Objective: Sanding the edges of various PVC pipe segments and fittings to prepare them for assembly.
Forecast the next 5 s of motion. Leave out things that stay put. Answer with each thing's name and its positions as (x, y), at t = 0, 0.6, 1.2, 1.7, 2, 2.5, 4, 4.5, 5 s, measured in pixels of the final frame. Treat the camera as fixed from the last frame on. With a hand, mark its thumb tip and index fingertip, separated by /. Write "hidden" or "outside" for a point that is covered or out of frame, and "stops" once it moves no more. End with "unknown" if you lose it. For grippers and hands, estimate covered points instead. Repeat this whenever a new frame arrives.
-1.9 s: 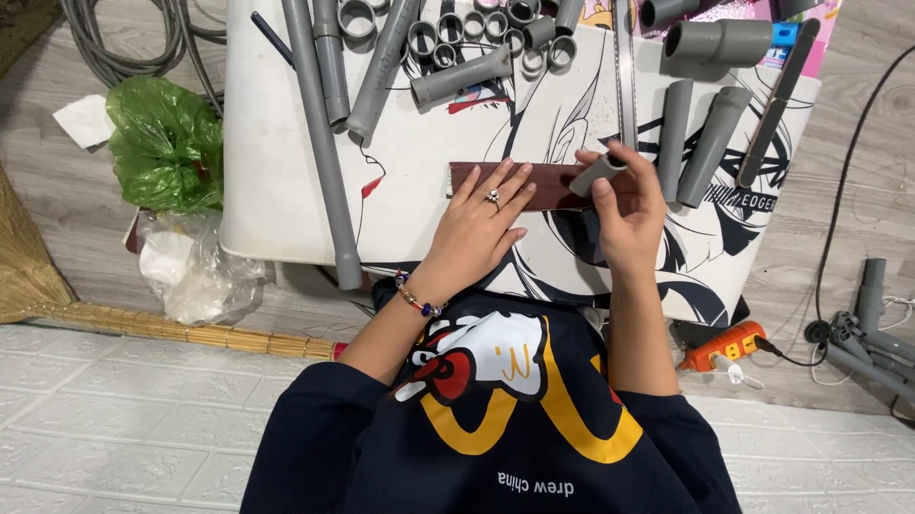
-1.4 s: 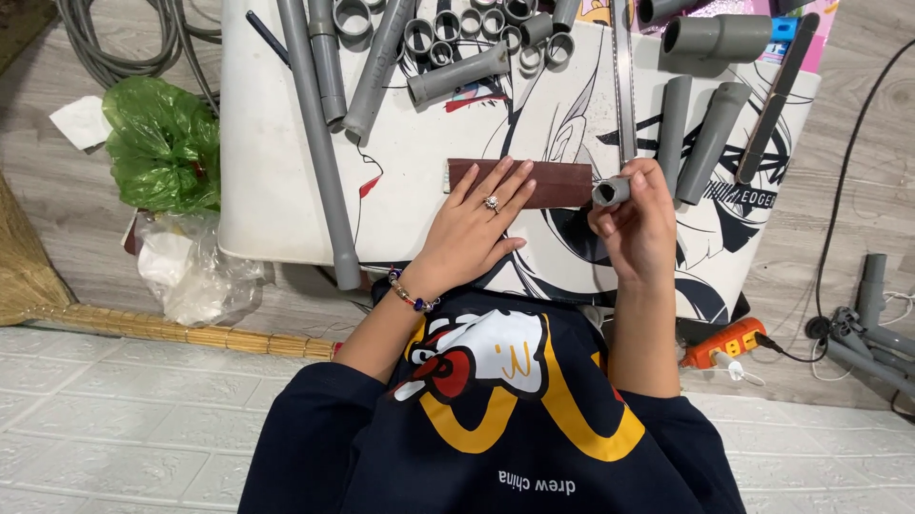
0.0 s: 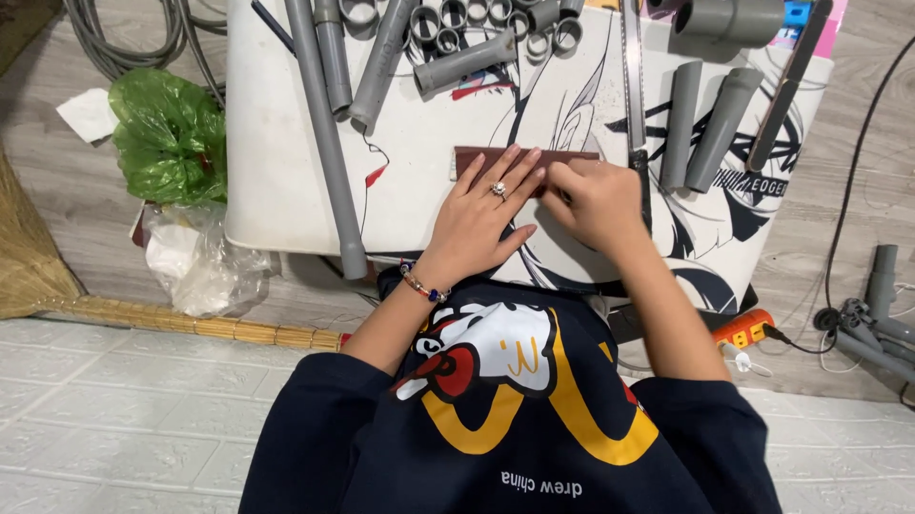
short gray PVC pipe piece: hidden (570, 181) (606, 179) (634, 178) (655, 176) (565, 176) (663, 105) (690, 91) (709, 105)
folded reddish-brown sandpaper: (526, 171) (526, 171) (526, 171) (526, 171) (526, 171) (526, 171) (560, 175) (572, 158) (590, 120)
left hand: (536, 224)/(545, 167) (535, 226)/(544, 168) (537, 224)/(543, 168) (536, 224)/(545, 167) (544, 225)/(545, 166) (560, 228)/(539, 160) (587, 189)/(567, 140) (578, 168)/(550, 152) (609, 71)/(620, 55)
right hand: (545, 177)/(568, 189) (566, 186)/(563, 166) (546, 192)/(562, 191) (564, 170)/(568, 176) (660, 171)/(653, 162) (543, 172)/(559, 161) (684, 91)/(663, 80) (708, 93)/(687, 52) (748, 73)/(711, 65)

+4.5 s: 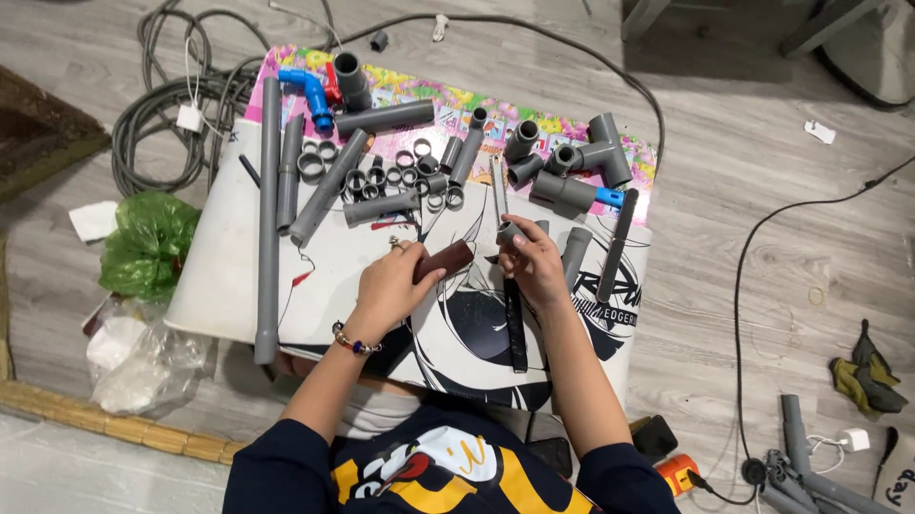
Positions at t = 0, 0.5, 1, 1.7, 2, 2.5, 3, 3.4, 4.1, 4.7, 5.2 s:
short gray PVC pipe piece: (510, 236) (516, 243) (493, 209) (464, 220) (452, 230) (502, 217) (498, 211) (486, 215) (482, 225) stops
folded reddish-brown sandpaper: (432, 266) (437, 239) (432, 242) (426, 246) (419, 246) (432, 231) (434, 237) (428, 229) (415, 215) stops
left hand: (441, 276)/(425, 265) (450, 214)/(466, 211) (447, 221)/(460, 202) (448, 232)/(461, 206) (440, 229)/(458, 211) (450, 222)/(470, 212) (460, 229)/(472, 220) (458, 215)/(462, 223) (453, 222)/(447, 206) (450, 216)/(445, 204) (453, 221)/(452, 199)
right hand: (518, 237)/(507, 214) (534, 226)/(514, 220) (476, 207)/(489, 191) (452, 221)/(462, 207) (441, 229)/(452, 220) (494, 211)/(499, 209) (516, 198)/(501, 200) (496, 202)/(489, 203) (479, 221)/(480, 208) (475, 218)/(477, 206) (477, 213)/(480, 205)

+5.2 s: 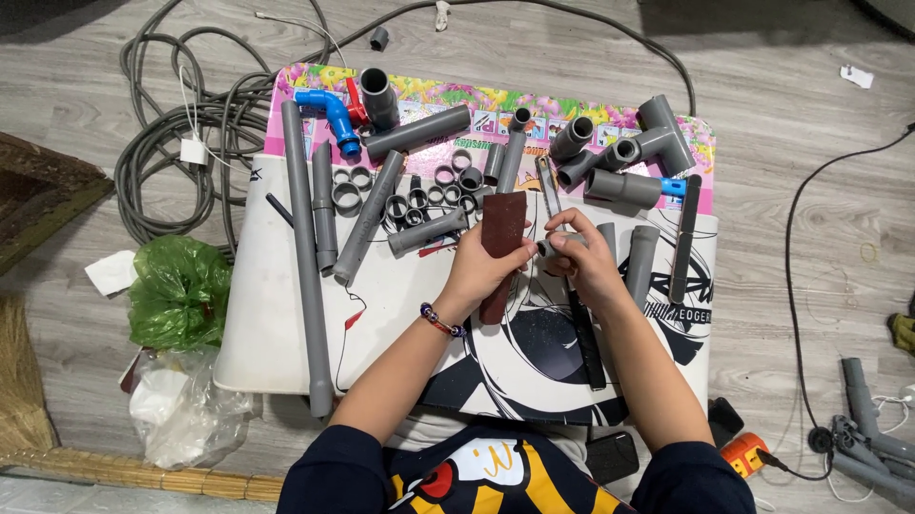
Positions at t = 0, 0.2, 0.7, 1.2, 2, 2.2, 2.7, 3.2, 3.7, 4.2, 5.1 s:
short gray PVC pipe piece: (558, 244) (558, 242) (556, 241) (558, 239) (551, 243) (550, 244) (547, 247) (546, 248) (550, 244) (550, 242) (570, 225)
left hand: (532, 251)/(524, 226) (531, 241)/(520, 225) (531, 233)/(526, 231) (525, 229)/(523, 227) (525, 236)/(523, 226) (527, 237)/(523, 225) (528, 237)/(523, 229) (528, 243)/(521, 237) (526, 248)/(523, 228) (529, 254)/(524, 229) (529, 260)/(512, 218)

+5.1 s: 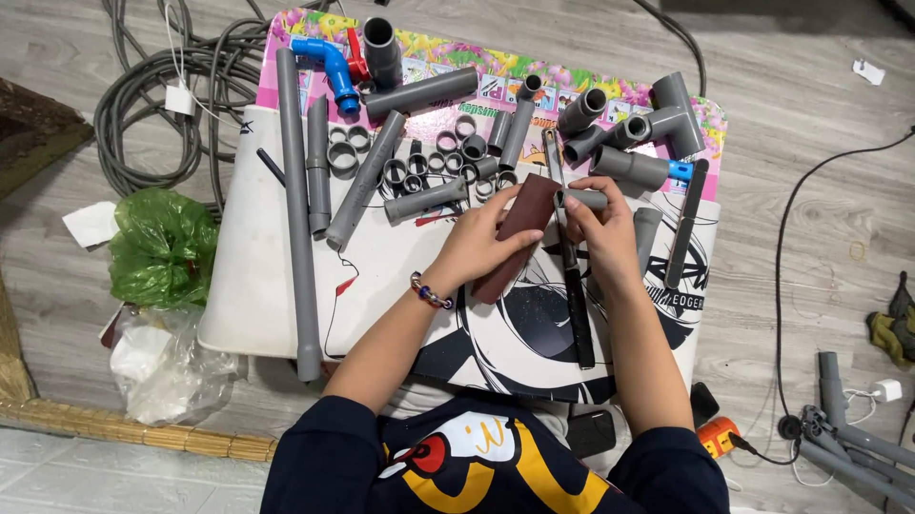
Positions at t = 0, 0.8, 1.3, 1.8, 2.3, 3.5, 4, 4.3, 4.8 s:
short gray PVC pipe piece: (582, 200) (580, 202) (541, 210) (553, 222) (565, 222) hidden (557, 217) (546, 216) (544, 222)
folded reddish-brown sandpaper: (516, 238) (508, 221) (510, 220) (509, 221) (504, 230) (507, 226) (502, 229) (496, 235) (494, 237)
left hand: (537, 235)/(521, 189) (520, 238)/(516, 217) (520, 240)/(518, 204) (518, 240)/(520, 207) (497, 247)/(517, 217) (514, 249)/(520, 222) (515, 253)/(524, 211) (512, 251)/(520, 223) (512, 252)/(518, 190)
right hand: (569, 200)/(574, 187) (574, 200)/(576, 201) (529, 210)/(542, 204) (538, 216)/(546, 214) (579, 196)/(559, 203) (531, 210)/(542, 218) (543, 222)/(550, 208) (527, 223)/(543, 215) (529, 229)/(542, 217)

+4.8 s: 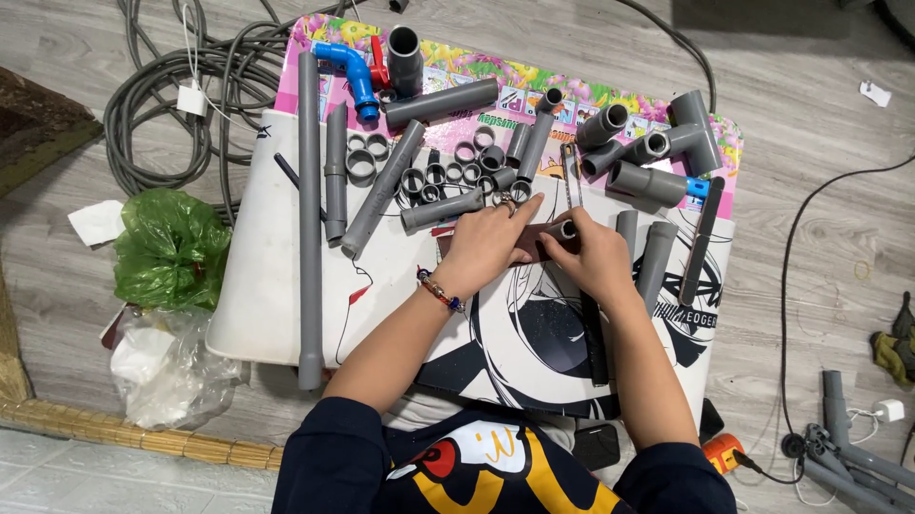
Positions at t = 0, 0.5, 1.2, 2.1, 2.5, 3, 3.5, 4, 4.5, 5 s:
short gray PVC pipe piece: (560, 231) (559, 230) (559, 231) (559, 230) (560, 230) (560, 231) (557, 232) (552, 236) (554, 235) (542, 246)
left hand: (527, 260)/(536, 199) (527, 258)/(531, 205) (527, 256)/(531, 211) (528, 256)/(533, 211) (528, 257)/(530, 211) (524, 257)/(521, 213) (522, 257)/(519, 215) stops
right hand: (545, 238)/(559, 227) (545, 239)/(559, 226) (544, 241)/(558, 225) (545, 239)/(558, 225) (544, 239)/(558, 225) (543, 240)/(557, 225) (542, 239)/(555, 226) (543, 247)/(551, 226) (540, 245)/(551, 226) (531, 258)/(542, 242)

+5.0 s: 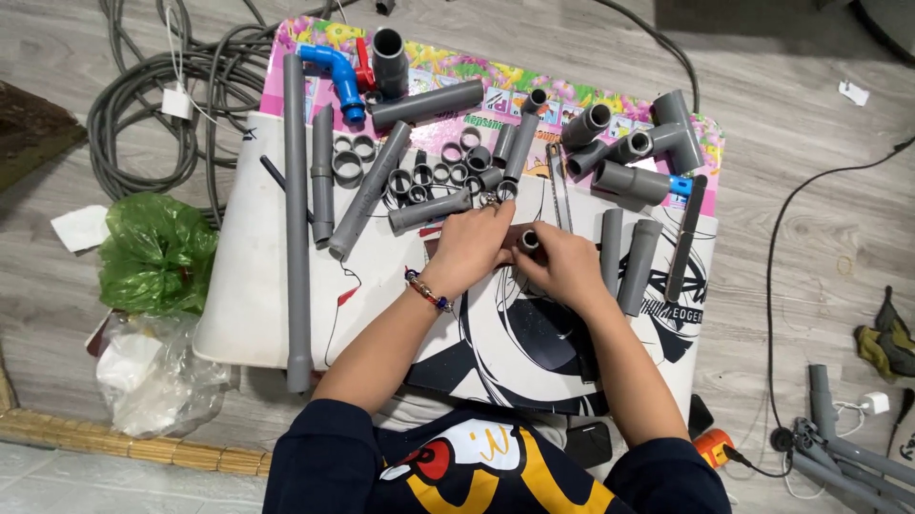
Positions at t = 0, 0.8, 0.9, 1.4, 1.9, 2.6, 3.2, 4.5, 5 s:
short gray PVC pipe piece: (530, 243) (569, 219) (570, 218) (574, 220) (571, 210) (559, 218) (571, 210) (553, 224) (552, 223)
left hand: (505, 254)/(504, 216) (552, 239)/(533, 213) (547, 230)/(533, 208) (556, 237)/(551, 226) (549, 238)/(554, 212) (542, 227)/(546, 218) (538, 208)/(528, 211) (544, 223)/(523, 234) (535, 222)/(526, 235)
right hand: (520, 254)/(530, 239) (560, 222)/(570, 208) (563, 220)/(571, 209) (572, 219)/(571, 206) (564, 215)/(574, 197) (546, 221)/(553, 199) (555, 213)/(571, 197) (549, 220)/(551, 208) (544, 221)/(549, 210)

